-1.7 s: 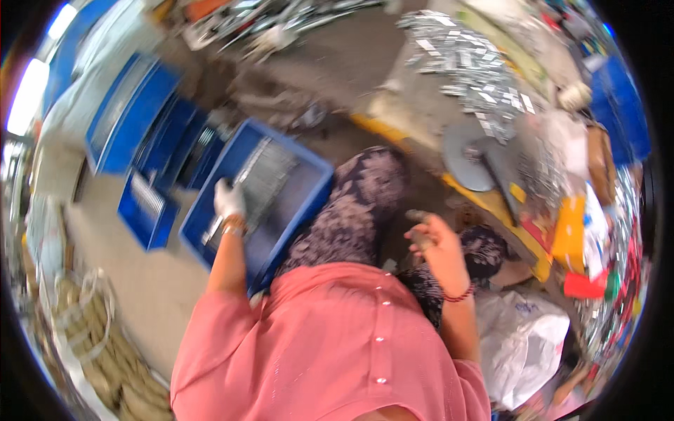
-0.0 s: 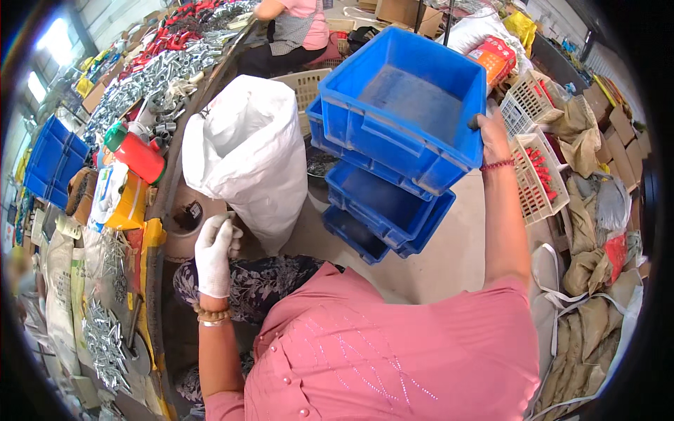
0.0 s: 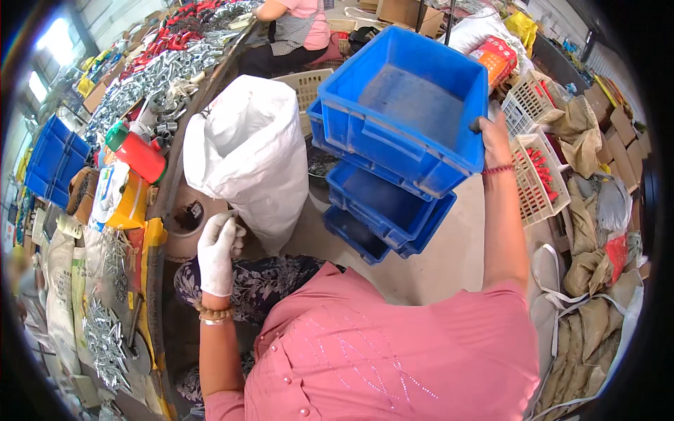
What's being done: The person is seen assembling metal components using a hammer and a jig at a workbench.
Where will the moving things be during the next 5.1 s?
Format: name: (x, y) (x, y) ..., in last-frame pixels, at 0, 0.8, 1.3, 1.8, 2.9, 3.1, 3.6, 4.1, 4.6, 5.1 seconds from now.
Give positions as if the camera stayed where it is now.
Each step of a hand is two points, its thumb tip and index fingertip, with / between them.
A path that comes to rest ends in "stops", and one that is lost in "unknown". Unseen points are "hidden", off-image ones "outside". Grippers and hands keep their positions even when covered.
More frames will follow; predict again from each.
large blue plastic bin: (405, 105) (292, 188) (155, 301) (134, 395) (73, 360) (65, 344) (60, 321) (66, 294) (64, 329) (76, 377)
small steel socket: hidden (337, 196) (220, 255) (167, 367) hidden hidden hidden hidden (125, 309) (125, 309)
thin steel rod: hidden (284, 217) (191, 314) (178, 417) hidden hidden hidden hidden hidden hidden
left hand: (230, 219)/(235, 214) (180, 268)/(192, 219) (163, 387)/(148, 362) outside unknown
right hand: (474, 122)/(483, 102) (439, 144)/(458, 74) (218, 164)/(200, 103) (100, 299)/(75, 279) (99, 413)/(85, 391) (86, 381)/(84, 365) (87, 341)/(85, 334) (97, 299)/(95, 302) (106, 344)/(104, 340) (130, 396)/(117, 386)

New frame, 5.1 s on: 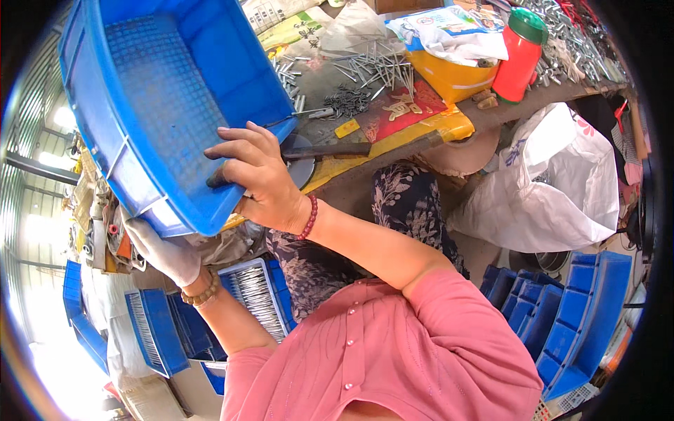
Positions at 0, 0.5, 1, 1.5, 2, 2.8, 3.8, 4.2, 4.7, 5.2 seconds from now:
large blue plastic bin: (174, 105) (163, 127) (178, 116) (183, 104) (197, 90) hidden (599, 348) (599, 348) (599, 348) (597, 365)
left hand: (123, 222)/(126, 192) (115, 247)/(117, 217) (140, 230)/(133, 212) (117, 223)/(115, 197) (230, 183)/(214, 166) (615, 271)/(625, 239) (339, 246)/(353, 233) (223, 219)/(233, 203) (229, 160)/(215, 151) (245, 155)/(226, 144)
right hand: (221, 200)/(219, 182) (216, 225)/(214, 214) (223, 209)/(223, 201) (219, 202)/(223, 190) (222, 226)/(221, 220) unknown

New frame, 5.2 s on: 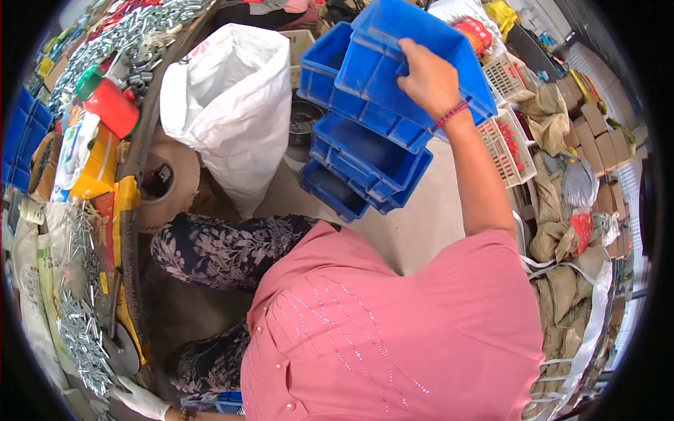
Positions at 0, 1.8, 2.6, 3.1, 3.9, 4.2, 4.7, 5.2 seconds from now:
large blue plastic bin: (413, 65) (438, 195) (438, 195) (438, 195) (438, 195) (438, 195) hidden hidden
blue plastic bin: (342, 93) (389, 72) (455, 137) (455, 137) (455, 137) hidden hidden hidden
left hand: (118, 375)/(108, 384) (121, 382)/(108, 391) (111, 386)/(108, 394) (113, 396)/(106, 397) (128, 380)/(116, 389) (135, 382)/(118, 389) (137, 382)/(121, 390) (124, 362)/(109, 361)
right hand: (404, 74)/(405, 50) (406, 85)/(415, 78) (463, 127)/(455, 122) (482, 147)/(489, 144) (456, 132)/(465, 129) (372, 34)/(370, 22) (100, 283)/(94, 280) (101, 290)/(94, 291)

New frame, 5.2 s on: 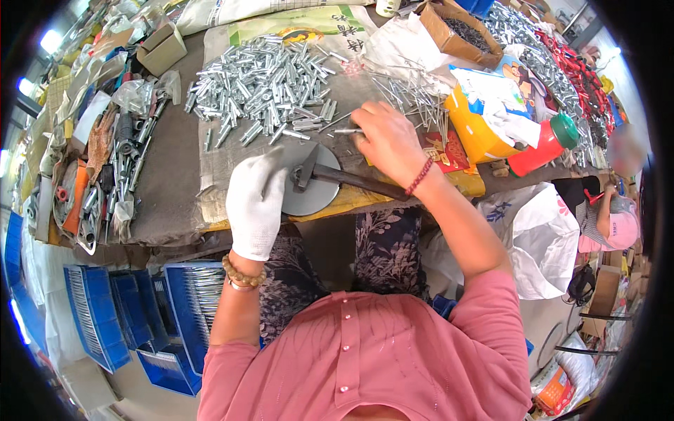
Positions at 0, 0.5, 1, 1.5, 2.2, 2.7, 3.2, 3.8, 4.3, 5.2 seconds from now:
small steel socket: (347, 132) (287, 195) (286, 195) (291, 198) (290, 198) (280, 212) (281, 216) (282, 212) (291, 225) (292, 230)
thin steel rod: (335, 122) (335, 122) (324, 155) (311, 194) (314, 193) (332, 203) (318, 231) (297, 225) (302, 234) (340, 209)
left hand: (278, 174)/(274, 150) (275, 202)/(276, 194) (288, 203)/(282, 195) (287, 205)/(283, 197) (285, 205)/(281, 197) (265, 221)/(281, 203) (270, 224)/(280, 203) (269, 222)/(282, 208) (282, 233)/(288, 225) (284, 237)/(286, 228)
right hand: (362, 139)/(361, 130) (352, 121)/(345, 104) (363, 124)/(360, 114) (338, 198)/(335, 196) (340, 195)/(339, 193) (332, 206)/(335, 188) (315, 239)/(328, 225) (304, 244)/(301, 226) (311, 248)/(306, 232) (343, 210)/(344, 202)

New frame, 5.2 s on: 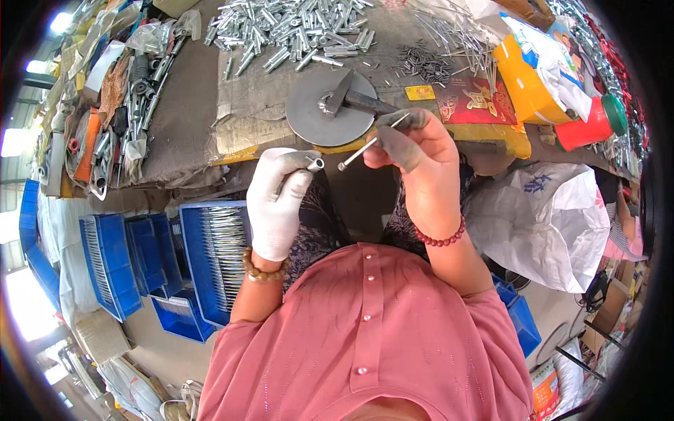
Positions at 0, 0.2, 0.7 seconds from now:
thin steel rod: (374, 141) (365, 146) (359, 151)
right hand: (377, 144)/(379, 136) (386, 139)/(386, 132) (362, 153)/(367, 139)

